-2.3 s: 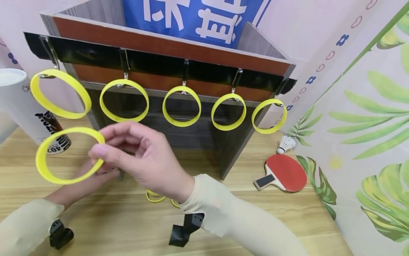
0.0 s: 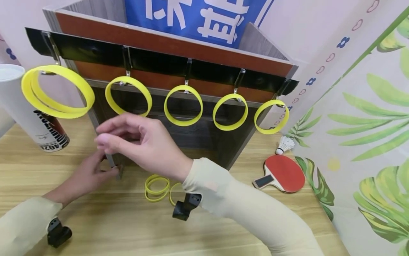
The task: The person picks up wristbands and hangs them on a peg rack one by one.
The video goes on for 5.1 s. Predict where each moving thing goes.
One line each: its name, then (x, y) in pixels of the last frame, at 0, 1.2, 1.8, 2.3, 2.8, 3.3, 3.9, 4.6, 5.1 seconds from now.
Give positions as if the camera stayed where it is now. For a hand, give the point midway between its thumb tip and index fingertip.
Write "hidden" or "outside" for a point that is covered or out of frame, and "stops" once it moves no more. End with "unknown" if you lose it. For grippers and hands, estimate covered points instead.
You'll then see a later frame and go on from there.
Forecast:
yellow silicone wristband: (157, 186) (157, 186) (158, 185) (157, 184) (151, 184) (133, 179) (115, 145) (118, 104) (124, 103)
right hand: (96, 139) (163, 179) (160, 181) (160, 177) (155, 176) (144, 170) (137, 138) (140, 111) (141, 112)

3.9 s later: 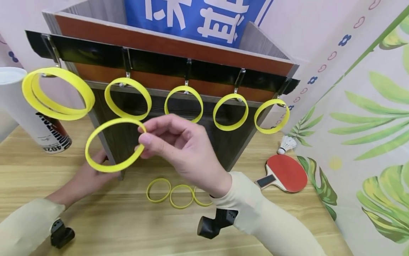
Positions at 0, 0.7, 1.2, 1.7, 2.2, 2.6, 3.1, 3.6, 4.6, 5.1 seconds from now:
yellow silicone wristband: (116, 145) (118, 105) (124, 103) stops
right hand: (137, 139) (140, 112) (141, 112) (141, 117) (146, 127) (145, 153) (155, 173) (160, 183) (158, 180) (155, 181)

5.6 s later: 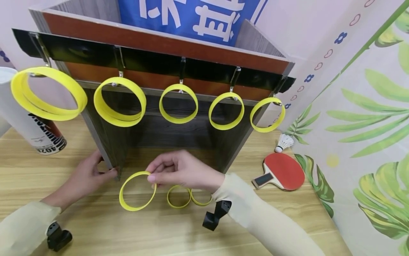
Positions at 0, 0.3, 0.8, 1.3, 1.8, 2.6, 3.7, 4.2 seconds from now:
yellow silicone wristband: (138, 191) (136, 181) (156, 138) (174, 107) (172, 107) (171, 109) (177, 107) (177, 107)
right hand: (145, 177) (147, 166) (172, 128) (191, 109) (187, 112) (180, 120) (170, 154) (174, 179)

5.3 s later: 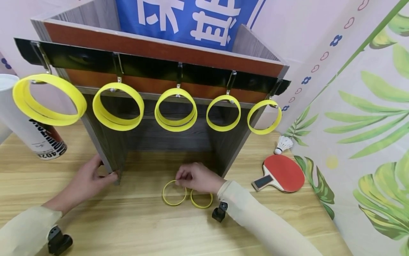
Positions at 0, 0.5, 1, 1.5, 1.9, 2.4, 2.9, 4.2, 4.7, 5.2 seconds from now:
yellow silicone wristband: (174, 193) (168, 196) (171, 190) (187, 171) (199, 155) (222, 117) stops
right hand: (172, 183) (170, 184) (175, 179) (192, 160) (208, 144) (234, 113) (231, 111) (219, 137) (202, 170) (202, 189)

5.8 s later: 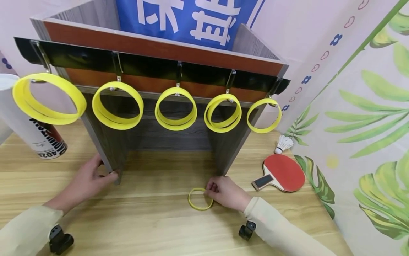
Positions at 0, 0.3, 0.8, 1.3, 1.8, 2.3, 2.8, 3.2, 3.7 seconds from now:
yellow silicone wristband: (200, 199) (199, 207) (209, 209) (237, 184) (273, 139) (274, 116) (263, 118) stops
right hand: (201, 193) (199, 198) (208, 199) (240, 172) (278, 133) (281, 115) (270, 122) (267, 125) (265, 128)

